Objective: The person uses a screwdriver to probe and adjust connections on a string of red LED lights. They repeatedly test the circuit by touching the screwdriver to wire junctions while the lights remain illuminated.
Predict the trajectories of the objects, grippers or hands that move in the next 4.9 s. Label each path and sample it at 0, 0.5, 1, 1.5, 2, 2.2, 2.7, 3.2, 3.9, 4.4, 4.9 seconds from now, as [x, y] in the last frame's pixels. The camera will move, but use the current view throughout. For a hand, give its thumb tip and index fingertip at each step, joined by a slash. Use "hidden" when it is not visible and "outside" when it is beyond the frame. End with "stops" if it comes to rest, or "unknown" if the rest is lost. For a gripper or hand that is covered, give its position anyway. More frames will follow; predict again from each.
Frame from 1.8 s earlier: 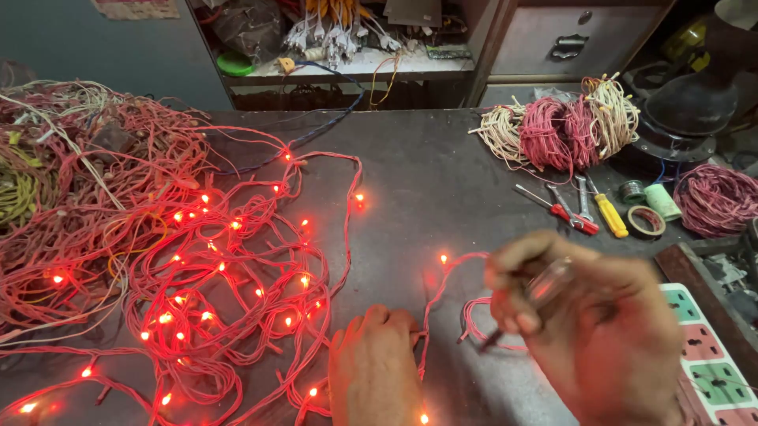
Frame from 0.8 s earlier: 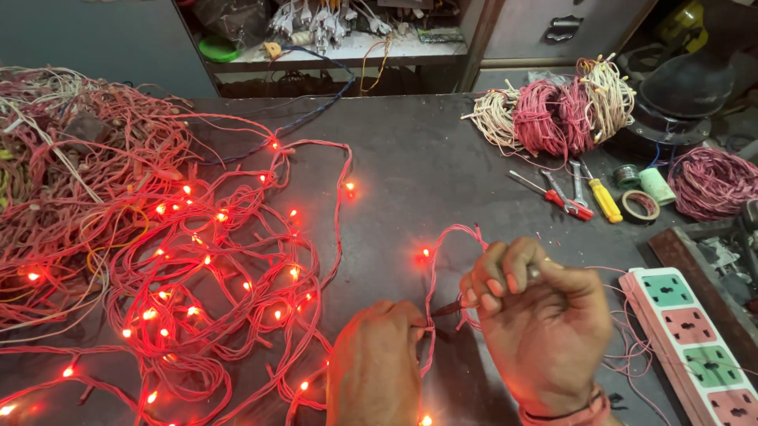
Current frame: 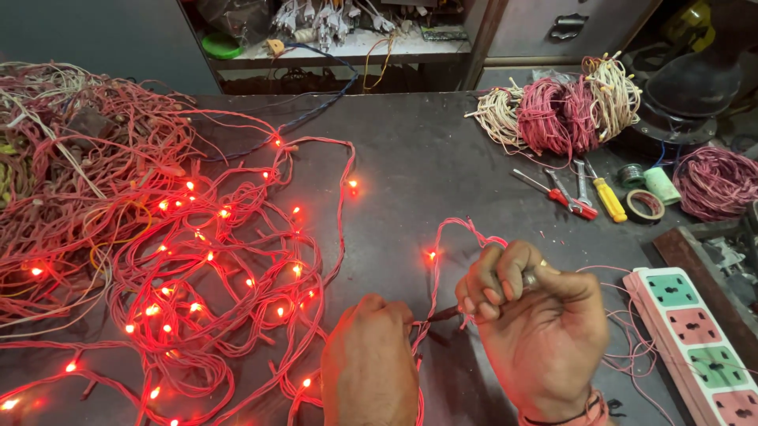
right hand: [555, 271]/[520, 294] [547, 271]/[517, 296] [529, 262]/[496, 284] [524, 259]/[493, 277] [531, 259]/[502, 277] [536, 258]/[505, 276] [540, 256]/[510, 276] [539, 256]/[509, 278] [539, 256]/[508, 277] [536, 257]/[506, 276] [526, 261]/[495, 275]

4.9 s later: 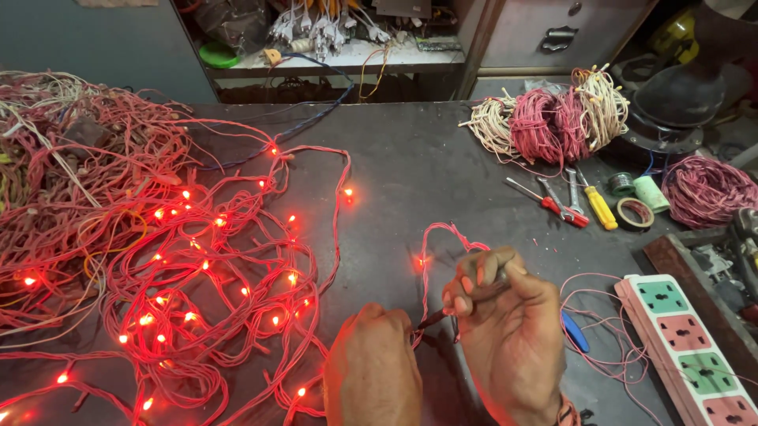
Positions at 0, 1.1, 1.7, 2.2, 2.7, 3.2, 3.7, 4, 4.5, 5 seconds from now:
clear tester screwdriver with black shaft: [465, 299] [464, 302] [458, 299] [497, 288] [510, 309] [514, 309] [515, 309] [517, 308] [522, 310] [526, 312]
left hand: [401, 339]/[404, 332] [402, 339]/[403, 332] [401, 340]/[403, 333] [407, 338]/[406, 316] [409, 283]/[410, 275] [432, 287]/[433, 280] [437, 288]/[439, 274] [438, 286]/[442, 273] [435, 287]/[441, 279] [439, 287]/[454, 289]
right hand: [518, 270]/[488, 284] [499, 281]/[476, 309] [501, 265]/[469, 284] [572, 251]/[541, 272] [460, 284]/[459, 296] [469, 287]/[461, 293] [472, 285]/[469, 296] [478, 284]/[472, 294] [467, 296]/[474, 290] [477, 293]/[477, 295]

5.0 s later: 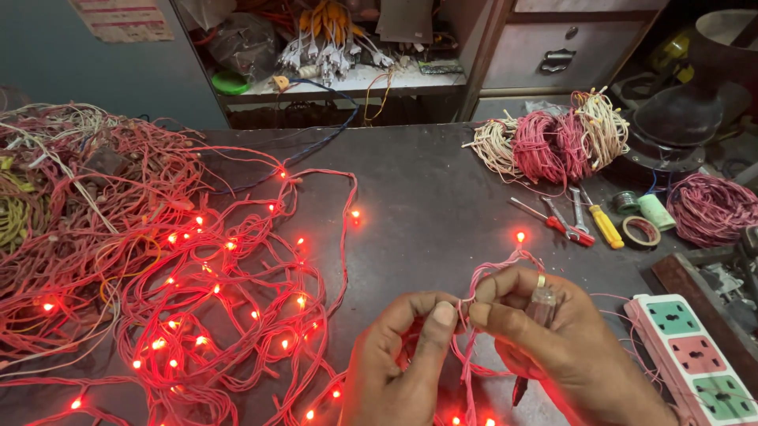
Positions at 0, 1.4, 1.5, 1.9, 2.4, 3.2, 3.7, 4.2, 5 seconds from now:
clear tester screwdriver with black shaft: [534, 335] [621, 332] [621, 332] [616, 331] [612, 329] [547, 294] [547, 299] [572, 294] [573, 291]
left hand: [446, 310]/[461, 312] [475, 338]/[479, 336] [476, 338]/[480, 336] [479, 339]/[482, 336] [477, 339]/[479, 338] [457, 356]/[450, 351] [462, 358]/[455, 351] [458, 340]/[456, 327] [456, 334]/[457, 335]
right hand: [484, 316]/[485, 317] outside outside outside outside/[750, 356] [627, 243]/[588, 254] [629, 246]/[589, 262] [690, 251]/[647, 263] [696, 250]/[652, 261]

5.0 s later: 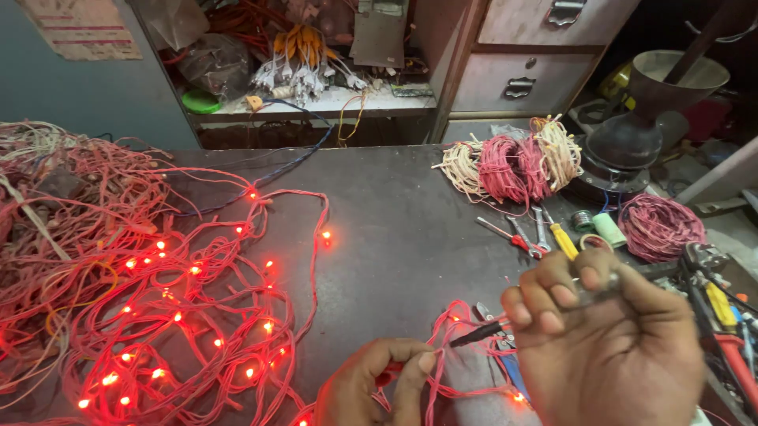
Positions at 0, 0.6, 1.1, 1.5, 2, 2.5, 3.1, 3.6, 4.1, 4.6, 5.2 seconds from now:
clear tester screwdriver with black shaft: [529, 312] [518, 315] [528, 320] [534, 327] [524, 323] [548, 326] [568, 330] [577, 328] [490, 346] [501, 339] [497, 339]
left hand: [425, 356]/[426, 357] [425, 365]/[423, 362] [423, 364]/[423, 359] [427, 361]/[426, 359] [430, 362]/[428, 359] [434, 364]/[437, 354] [446, 366]/[448, 357] [435, 359]/[437, 347] [406, 341]/[408, 327] [410, 337]/[416, 334] [411, 334]/[415, 329]
right hand: [635, 272]/[597, 283] [603, 267]/[568, 271] [631, 277]/[590, 299] [652, 296]/[599, 329] [620, 279]/[578, 302] [675, 284]/[636, 321] [693, 284]/[670, 324] [702, 280]/[685, 332] [444, 352]/[432, 322] [452, 346]/[437, 328] [445, 341]/[434, 322]

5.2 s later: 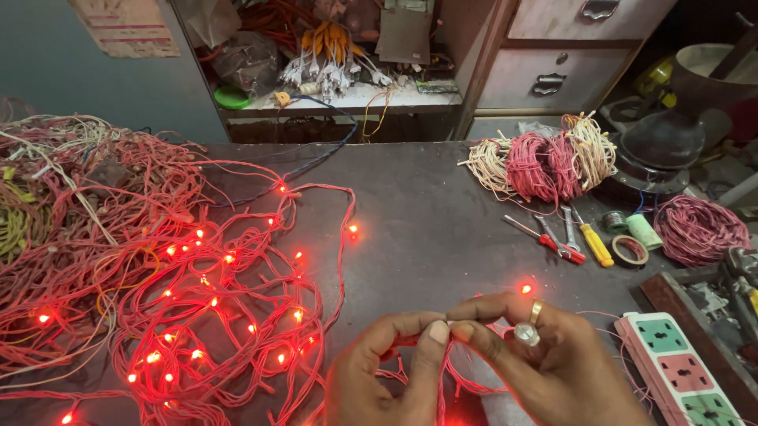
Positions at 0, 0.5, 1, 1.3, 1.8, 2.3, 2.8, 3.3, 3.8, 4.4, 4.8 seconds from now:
clear tester screwdriver with black shaft: [526, 338] [530, 338] [530, 351] [603, 346] [617, 345] [614, 339] [607, 334] [563, 313] [544, 316] stops
left hand: [439, 330]/[443, 326] [429, 321]/[437, 314] [427, 330]/[442, 323] [436, 337]/[450, 331] [450, 352]/[466, 351] [457, 353]/[469, 353] [457, 355]/[469, 353] [448, 349]/[449, 353] stops
right hand: [472, 338]/[460, 319] [473, 336]/[465, 311] [471, 345]/[462, 315] [607, 305]/[569, 297] outside outside/[745, 369] outside/[728, 364] [676, 271]/[635, 285] [625, 271]/[599, 284] [624, 270]/[602, 285] [617, 270]/[601, 289]

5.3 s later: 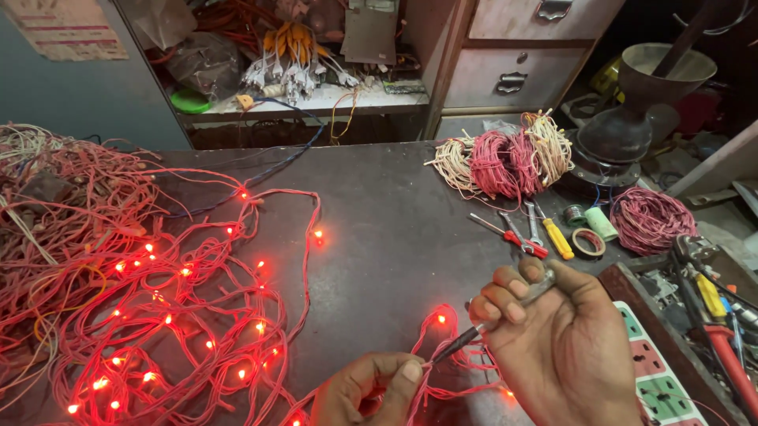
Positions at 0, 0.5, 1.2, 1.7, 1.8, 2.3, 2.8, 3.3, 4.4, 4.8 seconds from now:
clear tester screwdriver with black shaft: [496, 317] [513, 314] [523, 314] [532, 320] [534, 321] [543, 325] [563, 322] [553, 325] [549, 325] [547, 324]
left hand: [417, 361]/[418, 359] [425, 357]/[432, 349] [429, 351]/[430, 352] [434, 358]/[446, 357] [436, 357]/[447, 358] [438, 360]/[448, 367] [425, 355]/[437, 354] stops
right hand: [551, 266]/[539, 278] [594, 269]/[577, 284] [606, 265]/[592, 282] [629, 264]/[613, 288] [627, 262]/[613, 287] [646, 271]/[630, 302] [677, 273]/[657, 311] [671, 279]/[648, 320] [663, 277]/[637, 309] [659, 278]/[636, 310]

